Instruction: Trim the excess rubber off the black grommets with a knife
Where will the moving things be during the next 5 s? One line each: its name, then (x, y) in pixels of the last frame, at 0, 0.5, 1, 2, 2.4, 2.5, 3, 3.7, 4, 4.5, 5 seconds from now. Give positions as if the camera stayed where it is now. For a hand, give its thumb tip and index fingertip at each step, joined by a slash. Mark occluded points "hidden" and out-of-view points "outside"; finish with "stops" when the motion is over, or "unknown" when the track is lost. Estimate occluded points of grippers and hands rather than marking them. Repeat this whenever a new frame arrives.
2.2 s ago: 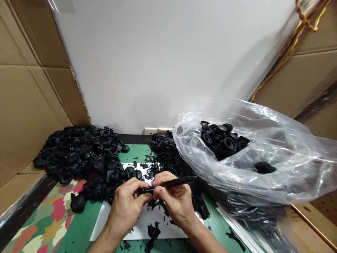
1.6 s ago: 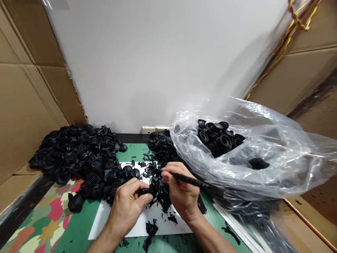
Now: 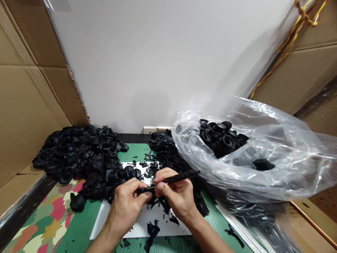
black-handled trimming knife: (174, 179) (171, 186) (179, 172) (155, 174) (160, 171) (160, 172) (167, 158) (221, 146) (190, 157) (193, 168) (179, 173)
black ribbed rubber grommet: (144, 191) (144, 192) (144, 192) (143, 184) (144, 183) (144, 183) (134, 171) hidden hidden hidden hidden
black ribbed rubber grommet: hidden hidden hidden hidden hidden hidden hidden (133, 175) (135, 168) (117, 154) (146, 173)
left hand: (148, 192)/(150, 193) (154, 189)/(151, 196) (147, 192)/(150, 195) (146, 188)/(145, 182) (145, 184)/(143, 175) (145, 184)/(144, 174) (132, 168)/(130, 170) (136, 173)/(137, 169) (138, 171)/(137, 166) (130, 156)/(113, 143) (144, 171)/(145, 165)
right hand: (159, 182)/(156, 183) (154, 189)/(149, 192) (163, 174)/(161, 178) (146, 184)/(150, 186) (149, 183)/(152, 186) (150, 184)/(153, 185) (157, 165)/(160, 169) (206, 150)/(198, 149) (176, 159)/(168, 159) (175, 165)/(170, 162) (162, 171)/(160, 170)

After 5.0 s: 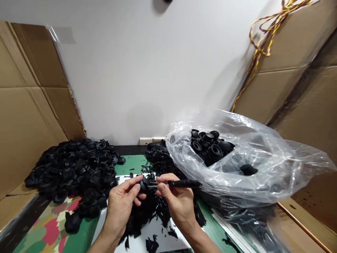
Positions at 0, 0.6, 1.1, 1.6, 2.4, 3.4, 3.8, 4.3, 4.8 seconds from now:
black-handled trimming knife: (175, 184) (172, 184) (179, 176) (171, 182) (175, 181) (177, 179) (172, 187) (169, 188) (183, 183)
left hand: (143, 184)/(143, 177) (143, 184)/(139, 177) (143, 185)/(136, 178) (146, 187)/(137, 180) (143, 184)/(134, 179) (141, 183)/(131, 181) (142, 184)/(133, 181) (144, 186)/(133, 183) (146, 187)/(134, 185)
right hand: (159, 183)/(157, 182) (154, 183)/(153, 184) (167, 173)/(166, 175) (154, 181)/(153, 183) (160, 180)/(159, 182) (161, 179)/(159, 180) (155, 185)/(151, 185) (153, 186)/(150, 188) (167, 178)/(164, 180)

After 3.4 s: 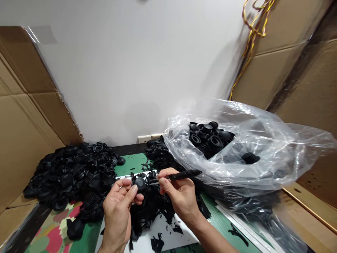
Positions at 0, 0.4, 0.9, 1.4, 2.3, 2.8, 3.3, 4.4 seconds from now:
black-handled trimming knife: (177, 176) (171, 185) (169, 186) (184, 180) (170, 195) (176, 184) (173, 190) (158, 182)
black ribbed rubber grommet: (140, 184) (141, 184) (142, 185) (143, 188) stops
left hand: (139, 184)/(130, 183) (141, 185)/(132, 183) (144, 187)/(132, 184) (146, 187)/(134, 187) (146, 189)/(134, 189) (146, 188)/(134, 189) (146, 190)/(134, 189) (147, 191)/(135, 191)
right hand: (160, 178)/(158, 179) (154, 185)/(150, 185) (152, 186)/(149, 188) (167, 176)/(164, 178) (156, 191)/(151, 194) (159, 185)/(158, 187) (156, 189)/(153, 192) (152, 191)/(149, 197)

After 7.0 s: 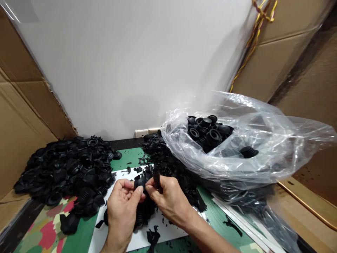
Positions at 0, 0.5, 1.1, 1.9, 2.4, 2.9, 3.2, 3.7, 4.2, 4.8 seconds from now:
black-handled trimming knife: (156, 179) (147, 185) (160, 172) (156, 179) (157, 180) (159, 179) (160, 179) (158, 177) (158, 183) (162, 190)
black ribbed rubber grommet: (141, 184) (142, 186) (142, 184) (146, 184) (146, 187) (148, 186) (148, 183) (147, 183) (130, 185) (133, 187)
left hand: (144, 186)/(132, 186) (145, 189)/(135, 188) (142, 184)/(134, 182) (139, 185)/(143, 190) (138, 189)/(142, 194) (137, 187)/(141, 192) (132, 182)/(133, 192) (143, 183)/(142, 182) (133, 186)/(126, 184) (137, 191)/(130, 188)
right hand: (150, 186)/(148, 194) (151, 191)/(150, 193) (146, 178)/(144, 178) (147, 185)/(148, 189) (144, 190)/(148, 192) (144, 188)/(152, 192) (148, 184)/(151, 188) (144, 186)/(148, 191) (150, 185)/(147, 184) (165, 193)/(158, 199)

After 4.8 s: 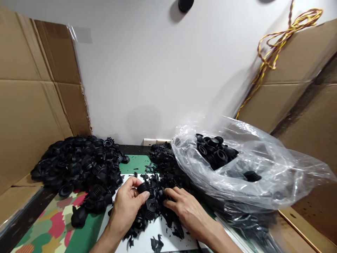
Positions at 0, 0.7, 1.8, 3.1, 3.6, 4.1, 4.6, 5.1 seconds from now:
black ribbed rubber grommet: (144, 188) (144, 189) (140, 184) (135, 188) (138, 195) (134, 195) (131, 195) (135, 182)
left hand: (148, 192)/(142, 189) (142, 191)/(145, 195) (144, 185)/(135, 175) (133, 187)/(133, 180) (144, 199)/(146, 187) (146, 226)/(141, 219) (136, 198)/(130, 188) (135, 182)/(137, 175)
right hand: (172, 201)/(164, 206) (147, 183)/(151, 190) (161, 174)/(156, 173) (143, 191)/(142, 188) (146, 191)/(147, 198) (154, 175)/(155, 181) (148, 168)/(145, 166) (170, 207)/(167, 205)

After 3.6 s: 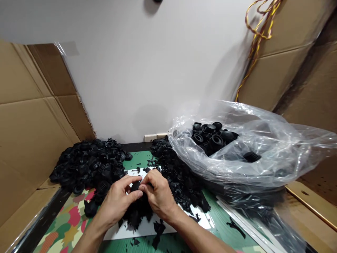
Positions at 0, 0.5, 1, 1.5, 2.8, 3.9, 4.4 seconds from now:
black-handled trimming knife: hidden hidden hidden (168, 191) (149, 182) (169, 191) (178, 197)
black ribbed rubber grommet: (136, 187) (133, 187) (129, 187) (132, 176) (138, 183) (135, 179) (135, 178)
left hand: (142, 190)/(143, 179) (142, 211)/(138, 207) (133, 190)/(129, 181) (131, 176)/(135, 170) (141, 186)/(138, 177) (134, 177)/(136, 170) (134, 177)/(135, 171)
right hand: (144, 183)/(145, 189) (151, 168)/(153, 173) (145, 162)/(142, 161) (171, 196)/(168, 194) (152, 189)/(147, 184) (177, 200)/(169, 195) (174, 187)/(167, 188)

